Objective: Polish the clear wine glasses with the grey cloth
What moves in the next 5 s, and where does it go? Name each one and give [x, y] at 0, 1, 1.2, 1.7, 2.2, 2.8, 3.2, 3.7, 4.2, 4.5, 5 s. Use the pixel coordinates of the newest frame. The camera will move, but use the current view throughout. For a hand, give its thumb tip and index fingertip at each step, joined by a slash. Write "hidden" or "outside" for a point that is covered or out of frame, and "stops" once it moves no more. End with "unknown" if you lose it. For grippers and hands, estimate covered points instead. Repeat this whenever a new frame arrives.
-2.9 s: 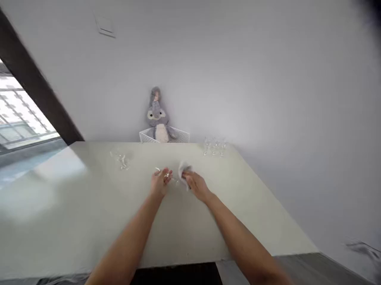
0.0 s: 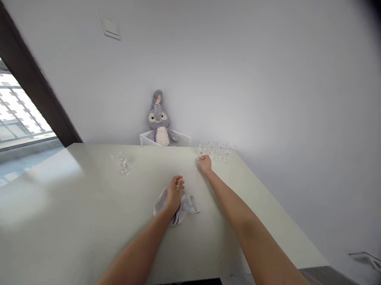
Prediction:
grey cloth: [182, 207] [183, 206] [184, 210] [184, 191] [183, 193] [181, 194] [182, 192] [183, 189] [186, 195] [189, 184] [182, 182]
clear wine glass: [123, 164] [121, 164] [127, 163] [168, 177] [173, 181] [172, 180] [172, 180] [174, 185] [178, 189] [179, 185] [179, 180]
left hand: [181, 180]/[183, 179] [111, 167]/[120, 163] [121, 160]/[127, 160] [176, 178]/[172, 170] [181, 186]/[180, 171] [177, 183]/[179, 174] [179, 184]/[180, 174] [175, 182]/[176, 174] [179, 192]/[178, 187] [177, 187]/[174, 182] [168, 187]/[169, 189]
right hand: [200, 159]/[200, 157] [185, 190]/[183, 183] [186, 187]/[184, 182] [188, 181]/[183, 176] [186, 185]/[182, 184] [183, 186]/[179, 185] [184, 184]/[180, 184] [182, 186]/[180, 185] [188, 197]/[186, 198] [190, 186]/[186, 186] [179, 192]/[173, 185]

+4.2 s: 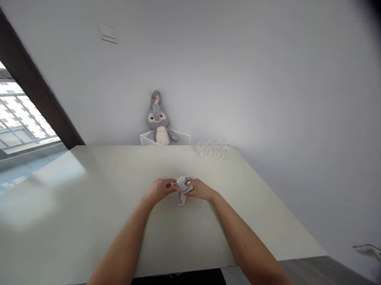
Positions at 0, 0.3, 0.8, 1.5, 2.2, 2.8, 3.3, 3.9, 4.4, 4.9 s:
grey cloth: [183, 189] [185, 179] [179, 176] [185, 174] [181, 187] [175, 184] [181, 200] [173, 186] [176, 192] [182, 184]
clear wine glass: [176, 184] [178, 180] [177, 176] [182, 174] [177, 178] [167, 175] [175, 178] [162, 174] stops
left hand: [178, 188]/[177, 184] [176, 183]/[174, 179] [168, 184]/[169, 186] [180, 181]/[176, 169] [178, 177]/[182, 175] [170, 172]/[171, 171] [176, 180]/[179, 174] [164, 170]/[160, 169] [162, 170]/[167, 170] [173, 176]/[173, 172]
right hand: [187, 193]/[185, 194] [189, 182]/[185, 182] [178, 188]/[172, 181] [191, 171]/[186, 168] [178, 183]/[182, 167] [176, 188]/[174, 187] [181, 195]/[179, 196] [175, 196]/[173, 191] [176, 194]/[173, 193] [183, 181]/[182, 177]

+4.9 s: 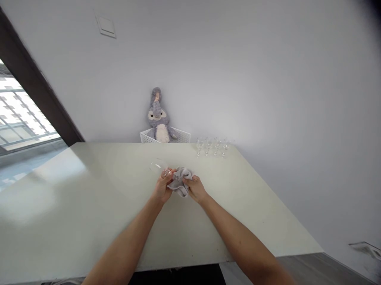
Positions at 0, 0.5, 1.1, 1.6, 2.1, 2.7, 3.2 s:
grey cloth: [182, 181] [174, 186] [180, 208] [180, 208] [180, 208] [180, 208] [195, 203]
clear wine glass: [164, 170] [163, 172] [179, 173] [189, 153] [191, 147] stops
left hand: [173, 173]/[173, 170] [168, 171]/[162, 169] [183, 180]/[180, 174] [174, 174]/[175, 174] [176, 174]/[175, 172] [173, 174]/[171, 171] [169, 174]/[167, 172]
right hand: [183, 179]/[181, 174] [178, 180]/[177, 185] [179, 184]/[178, 187] [188, 161]/[189, 163] [190, 153]/[190, 155] [188, 179]/[185, 185] [209, 185]/[201, 186]

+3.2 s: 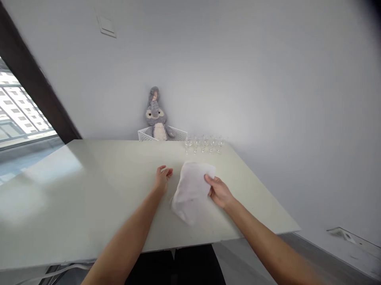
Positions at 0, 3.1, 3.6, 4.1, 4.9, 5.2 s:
grey cloth: [192, 192] [102, 173] [101, 225] [216, 170] [195, 209] [195, 209]
right hand: [205, 175]/[198, 177] [93, 189]/[95, 177] [122, 250]/[103, 236] [212, 177]/[214, 169] [192, 173]/[188, 172] [185, 153]/[189, 146]

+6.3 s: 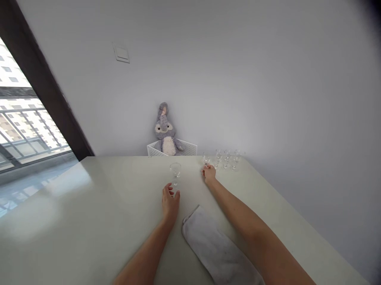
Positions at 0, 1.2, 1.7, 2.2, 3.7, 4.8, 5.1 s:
clear wine glass: [207, 162] [197, 178] [195, 178] [183, 180] [126, 179] stops
clear wine glass: [175, 176] [151, 168] [129, 170] stops
clear wine glass: [218, 159] [218, 159] [218, 159] [218, 159] [220, 162] [198, 172] [198, 172]
clear wine glass: [227, 160] [227, 160] [227, 160] [227, 160] [227, 160] [225, 162] [224, 168]
left hand: [177, 191]/[171, 184] [157, 174]/[156, 172] [136, 181]/[133, 175] [184, 189]/[184, 184] [182, 204]/[179, 196] [180, 201]/[177, 193] [185, 196]/[182, 190]
right hand: [204, 167]/[205, 164] [194, 185]/[192, 183] [192, 185]/[190, 184] [188, 194]/[182, 183] [212, 174]/[219, 167] [220, 165]/[225, 159] unknown

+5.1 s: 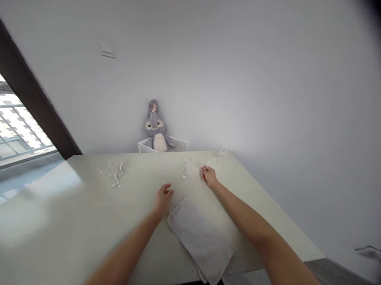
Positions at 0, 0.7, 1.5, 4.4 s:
clear wine glass: [185, 166] [172, 172] [101, 188] [102, 189]
clear wine glass: [210, 162] [207, 180] [206, 182] [92, 206]
left hand: [173, 189]/[170, 184] [176, 176]/[174, 174] [108, 196]/[96, 193] unknown

